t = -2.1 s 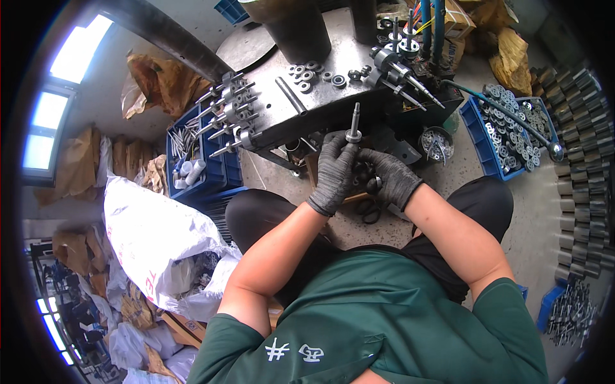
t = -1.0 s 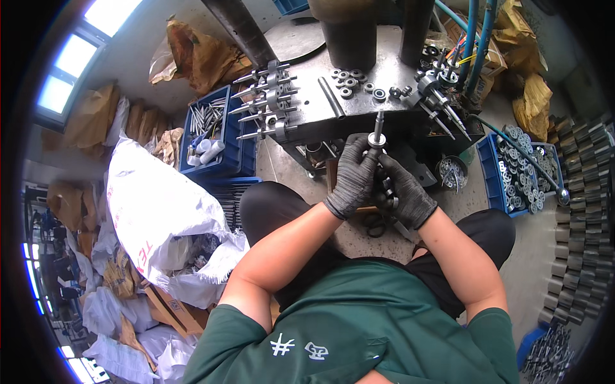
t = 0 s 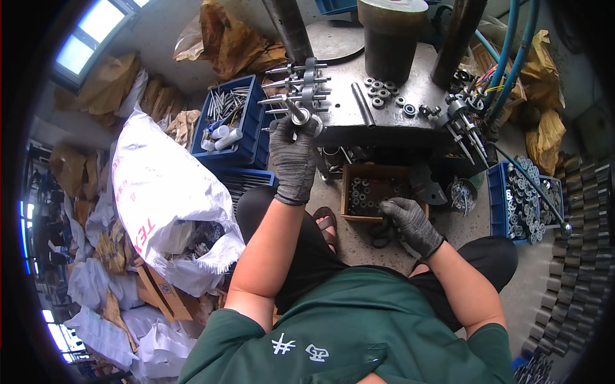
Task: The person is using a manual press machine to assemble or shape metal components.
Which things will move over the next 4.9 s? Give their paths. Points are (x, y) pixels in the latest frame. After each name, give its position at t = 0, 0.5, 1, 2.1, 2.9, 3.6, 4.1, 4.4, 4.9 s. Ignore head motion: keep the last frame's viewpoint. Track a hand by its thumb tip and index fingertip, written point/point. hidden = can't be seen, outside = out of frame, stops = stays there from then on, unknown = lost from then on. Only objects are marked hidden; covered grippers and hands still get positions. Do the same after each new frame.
steel shaft: hidden hidden hidden hidden hidden (251, 215) (410, 160) (420, 164) (419, 164)
left hand: (310, 120)/(304, 115) (291, 117)/(294, 119) (285, 126)/(289, 128) (257, 219)/(254, 217) (250, 221)/(245, 212) (254, 211)/(251, 204) (387, 131)/(390, 123) (426, 185)/(433, 176) (409, 192)/(413, 181)
right hand: (383, 207)/(384, 214) (399, 196)/(395, 206) (395, 187)/(390, 195) (434, 229)/(426, 220) (397, 128)/(385, 107) (418, 149)/(417, 142) (446, 150)/(443, 147) (442, 157)/(441, 154) (443, 146)/(440, 133)

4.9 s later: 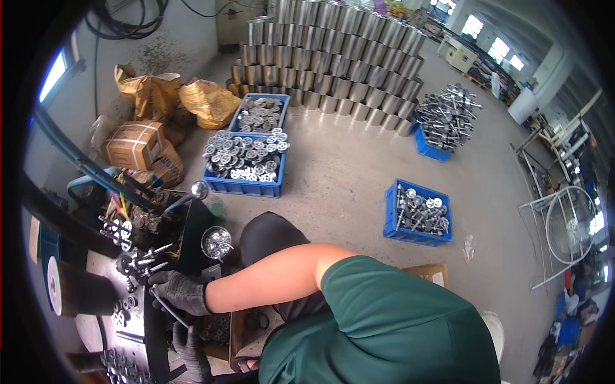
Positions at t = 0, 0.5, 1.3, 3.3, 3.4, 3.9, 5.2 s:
steel shaft: (171, 311) (169, 321) (176, 321) hidden hidden hidden (178, 368)
left hand: (193, 326)/(187, 316) (186, 327)/(177, 316) (202, 332)/(185, 319) (232, 340)/(226, 337) (233, 336)/(227, 333) (232, 340)/(227, 337) (226, 330)/(218, 321)
right hand: (154, 291)/(147, 283) (149, 293)/(147, 298) (174, 328)/(170, 326) (268, 168)/(271, 167) (274, 160)/(276, 161) (267, 161)/(268, 157) (251, 193)/(247, 190)

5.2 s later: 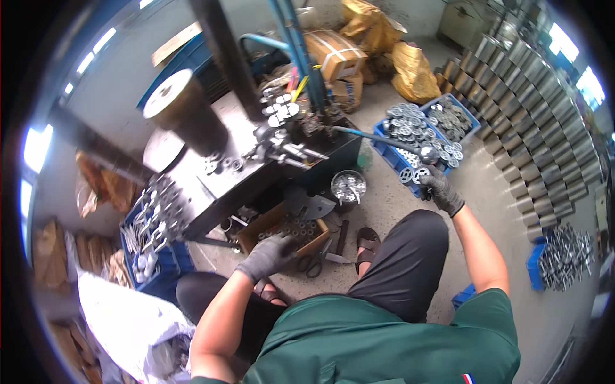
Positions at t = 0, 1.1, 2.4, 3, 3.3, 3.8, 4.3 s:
steel shaft: (219, 243) (304, 246) (259, 211) (247, 201) (250, 196) (250, 196) (243, 198)
small ball bearing: hidden (297, 228) (253, 207) (237, 195) stops
perforated metal wheel: (421, 176) (282, 213) (271, 177) (176, 102) (168, 80) (165, 88) (168, 88)
perforated metal wheel: (407, 176) (235, 220) (223, 218) stops
steel sleeve tube: (203, 190) (203, 190) (191, 198) (194, 195) (200, 189) (198, 189) (199, 174)
left hand: (295, 255)/(295, 243) (244, 214)/(244, 208) (271, 218)/(273, 212) (251, 200)/(255, 197) (254, 194)/(255, 190) (254, 193)/(254, 190) (250, 203)/(244, 190)
right hand: (420, 181)/(416, 175) (295, 201)/(277, 196) (279, 185)/(280, 158) (191, 102)/(195, 79) (172, 81)/(178, 62) (185, 73)/(184, 63) (384, 122)/(378, 118)

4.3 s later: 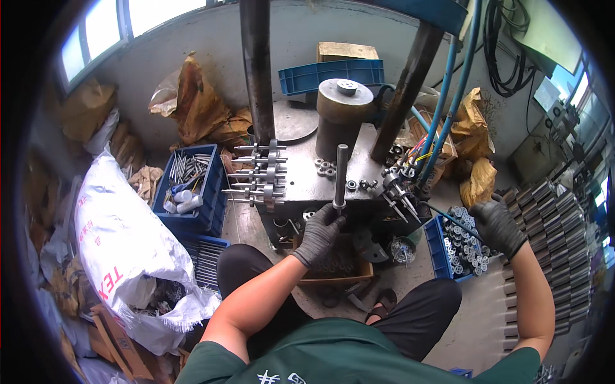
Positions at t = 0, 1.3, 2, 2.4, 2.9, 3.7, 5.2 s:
steel shaft: (339, 211) (339, 63) (339, 65) (341, 61) (346, 65) stops
small ball bearing: (339, 204) (340, 56) (340, 51) (341, 51) (347, 54) (349, 53) (350, 59)
steel sleeve tube: (341, 173) (339, 21) (339, 19) (342, 23) (348, 29) (350, 30) (350, 44)
press lever with ball knob: (457, 223) (467, 189) (458, 217) (456, 219) (449, 233) stops
left hand: (344, 219)/(343, 205) (346, 60)/(341, 49) (347, 62)/(341, 51) (348, 65)/(343, 66) (352, 68)/(346, 71) (356, 69)/(347, 69) (359, 70)/(350, 70)
right hand: (477, 218)/(474, 213) (477, 150)/(477, 148) (467, 243)/(464, 227) (468, 254)/(464, 242) (458, 278)/(453, 268) (456, 271)/(461, 272) (461, 271)/(456, 259)

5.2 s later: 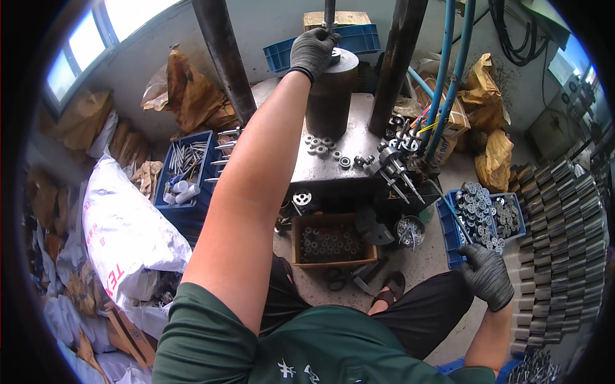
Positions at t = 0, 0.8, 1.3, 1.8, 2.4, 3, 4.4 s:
steel shaft: (330, 33) hidden hidden hidden hidden hidden (328, 193)
small ball bearing: (330, 26) hidden hidden hidden hidden hidden (324, 179)
perforated metal wheel: (333, 57) (333, 57) (333, 57) (333, 57) (333, 57) (333, 57) (331, 195)
steel sleeve tube: (330, 11) (330, 16) (328, 18) (327, 19) (329, 21) (328, 20) (306, 156)
press lever with ball knob: (454, 215) (456, 217) (456, 218) (459, 219) (459, 218) (473, 162) (467, 203)
left hand: (340, 36)/(331, 38) (336, 28)/(330, 32) (331, 27)/(330, 33) (329, 30)/(328, 36) (330, 31)/(329, 37) (331, 30)/(333, 32) (317, 168)/(322, 174)
right hand: (468, 263)/(464, 248) (468, 263)/(465, 251) (465, 267)/(463, 259) (470, 262)/(465, 250) (471, 259)/(466, 249) (501, 102)/(501, 98) (493, 199)/(494, 193)

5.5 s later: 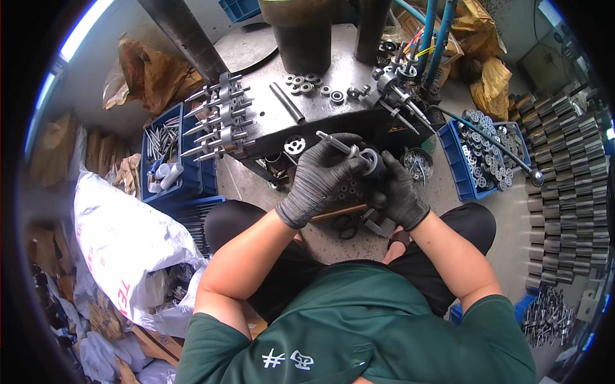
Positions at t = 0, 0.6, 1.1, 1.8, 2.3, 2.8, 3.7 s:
steel shaft: (350, 151) (339, 153) (225, 88) (200, 78) stops
small ball bearing: (354, 153) (342, 155) (219, 85) (194, 81) stops
perforated metal wheel: (371, 163) (359, 172) (250, 92) (212, 72) stops
left hand: (362, 164)/(359, 141) (346, 154)/(349, 146) (205, 80)/(212, 86) (188, 84)/(193, 80) (204, 204)/(203, 200) (215, 246)/(212, 245) (208, 241)/(204, 241)
right hand: (389, 153)/(362, 161) (373, 155)/(354, 157) (356, 167)/(337, 171) (346, 170)/(331, 175) (355, 188)/(341, 186) (403, 196)/(398, 185) (350, 155)/(344, 137)

